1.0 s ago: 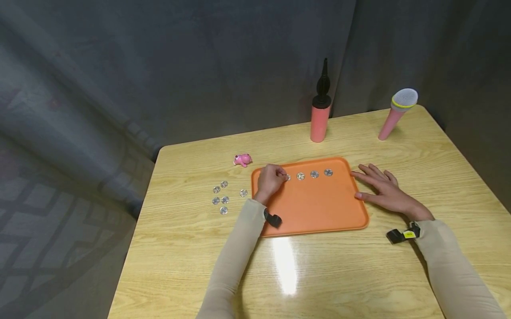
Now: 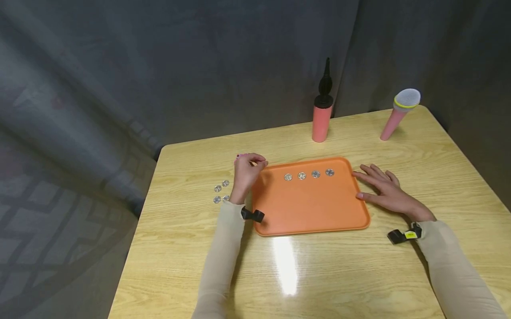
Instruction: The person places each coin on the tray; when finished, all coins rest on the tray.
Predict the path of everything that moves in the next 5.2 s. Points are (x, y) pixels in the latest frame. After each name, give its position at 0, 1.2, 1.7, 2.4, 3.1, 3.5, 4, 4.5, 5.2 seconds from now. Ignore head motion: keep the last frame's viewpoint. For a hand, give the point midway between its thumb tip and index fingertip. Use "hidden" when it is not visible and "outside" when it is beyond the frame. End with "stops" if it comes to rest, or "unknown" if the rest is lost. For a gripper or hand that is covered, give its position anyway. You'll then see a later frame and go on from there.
silver coin: (216, 199) (216, 199) (216, 199) (218, 198) (217, 199) (214, 200) (213, 200) (214, 191) (248, 176)
left hand: (269, 161) (215, 191) (215, 201) (218, 200) (217, 201) (215, 202) (212, 201) (212, 192) (248, 176)

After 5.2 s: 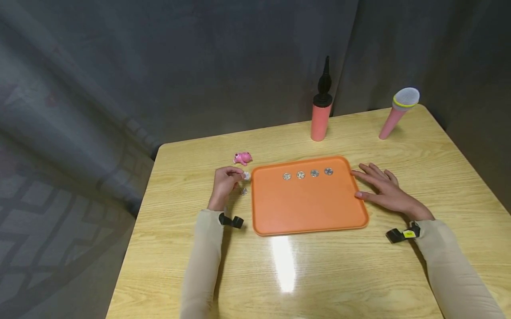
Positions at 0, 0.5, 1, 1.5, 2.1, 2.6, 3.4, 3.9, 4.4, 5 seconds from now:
silver coin: (247, 175) (264, 174) (274, 178) stops
left hand: (246, 175) (264, 174) (274, 177) (276, 177) (274, 176) (256, 166) (217, 184) (210, 193) (216, 190) (217, 187)

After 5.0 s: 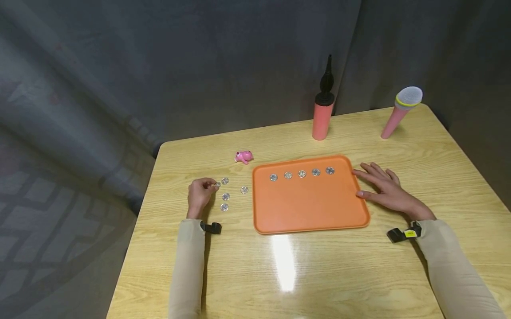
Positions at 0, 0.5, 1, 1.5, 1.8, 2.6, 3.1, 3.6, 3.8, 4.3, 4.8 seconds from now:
silver coin: (217, 185) (217, 185) (216, 186) (214, 187) (218, 185) (249, 181) (277, 177) (305, 180) (314, 181) (334, 189) (338, 190)
left hand: (218, 186) (218, 185) (217, 187) (213, 187) (216, 185) (248, 180) (278, 177) (305, 179) (317, 180) (337, 187) (342, 188)

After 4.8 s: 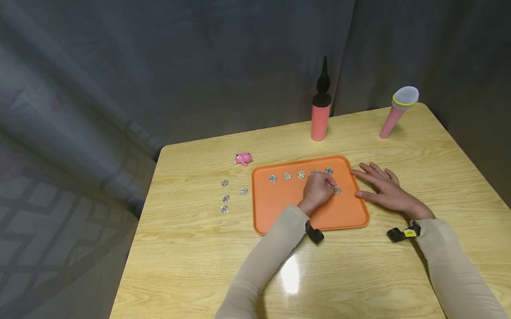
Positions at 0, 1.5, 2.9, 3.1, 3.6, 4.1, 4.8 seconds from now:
left hand: (341, 189) (302, 174) (223, 183) stops

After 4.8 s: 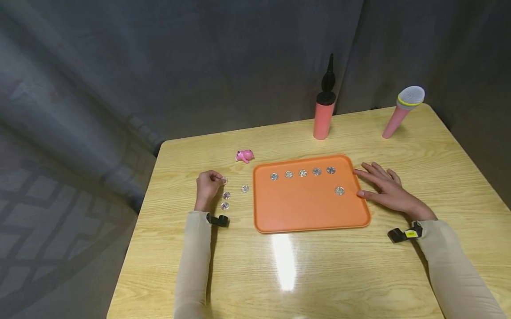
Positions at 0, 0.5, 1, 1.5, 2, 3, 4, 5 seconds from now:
silver coin: (224, 180) (221, 181) (232, 178) (255, 181) (279, 183) (320, 190) (326, 192) (325, 192)
left hand: (225, 181) (221, 179) (231, 178) (255, 179) (280, 182) (323, 188) (333, 192) (318, 177)

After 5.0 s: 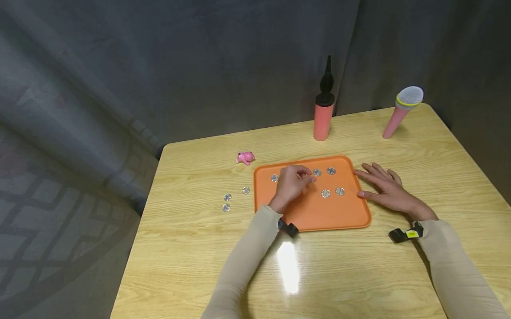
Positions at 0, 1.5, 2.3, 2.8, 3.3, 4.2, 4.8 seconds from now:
left hand: (318, 177) (225, 186) (228, 198) (228, 197) (227, 196) (222, 193) (233, 189)

